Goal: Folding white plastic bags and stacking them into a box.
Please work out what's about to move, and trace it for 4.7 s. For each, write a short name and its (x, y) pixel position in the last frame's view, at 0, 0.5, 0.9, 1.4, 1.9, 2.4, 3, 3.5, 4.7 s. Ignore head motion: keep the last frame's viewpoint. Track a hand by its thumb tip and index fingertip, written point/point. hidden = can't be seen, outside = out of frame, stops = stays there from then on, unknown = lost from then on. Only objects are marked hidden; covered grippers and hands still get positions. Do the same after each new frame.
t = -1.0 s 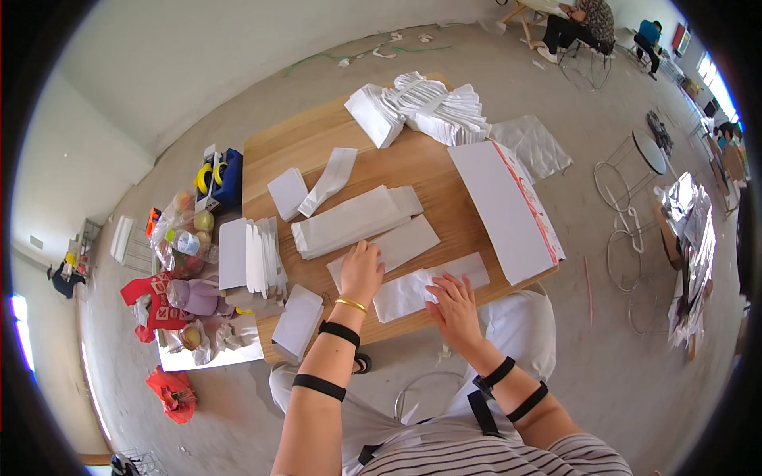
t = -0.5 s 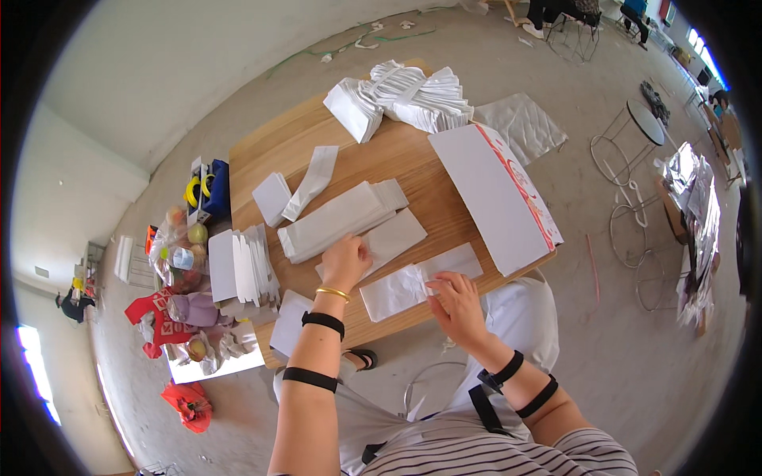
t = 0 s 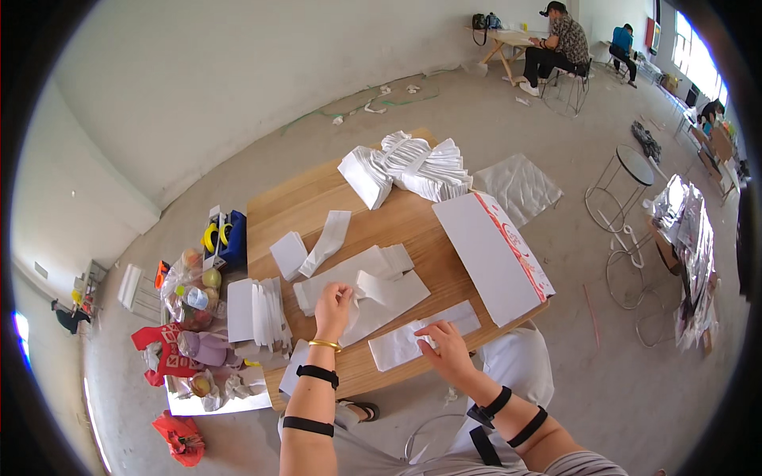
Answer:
long white plastic bag: (364, 289) (351, 313) (372, 371) (372, 374) (370, 379) (367, 380) (364, 381) (370, 374) (373, 352)
left hand: (351, 291)/(349, 291) (325, 314)/(325, 316) (360, 375)/(359, 372) (402, 391)/(393, 378) (407, 384)/(399, 378) (396, 375)/(392, 375) (393, 373)/(391, 373) (334, 381)/(337, 384) (334, 373)/(337, 377)
right hand: (421, 342)/(419, 335) (408, 305)/(371, 323) (401, 358)/(406, 358) (420, 362)/(428, 365) (407, 361)/(424, 367) (405, 356)/(413, 370) (401, 377)/(415, 373) (419, 371)/(428, 370) (419, 339)/(429, 339)

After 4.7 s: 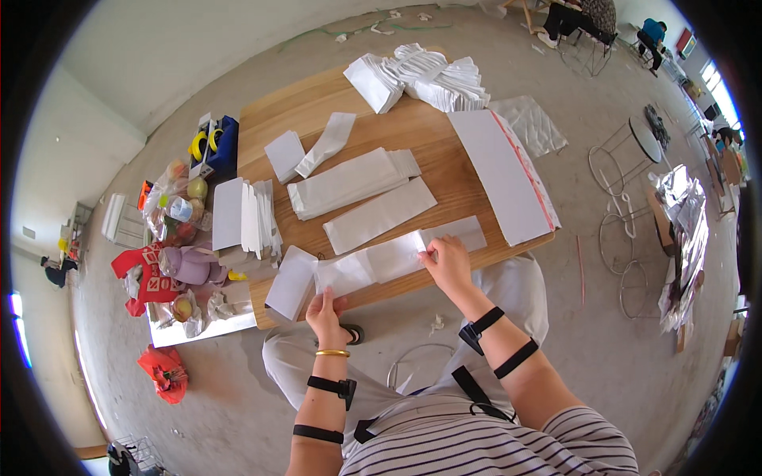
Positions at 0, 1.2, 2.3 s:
partly folded white plastic bag: (438, 238) (449, 240) (402, 251)
left hand: (326, 287)/(329, 292) (448, 277)/(428, 238) (347, 277)/(335, 263)
right hand: (419, 255)/(430, 256) (474, 240)/(485, 234) (396, 270)/(392, 264)

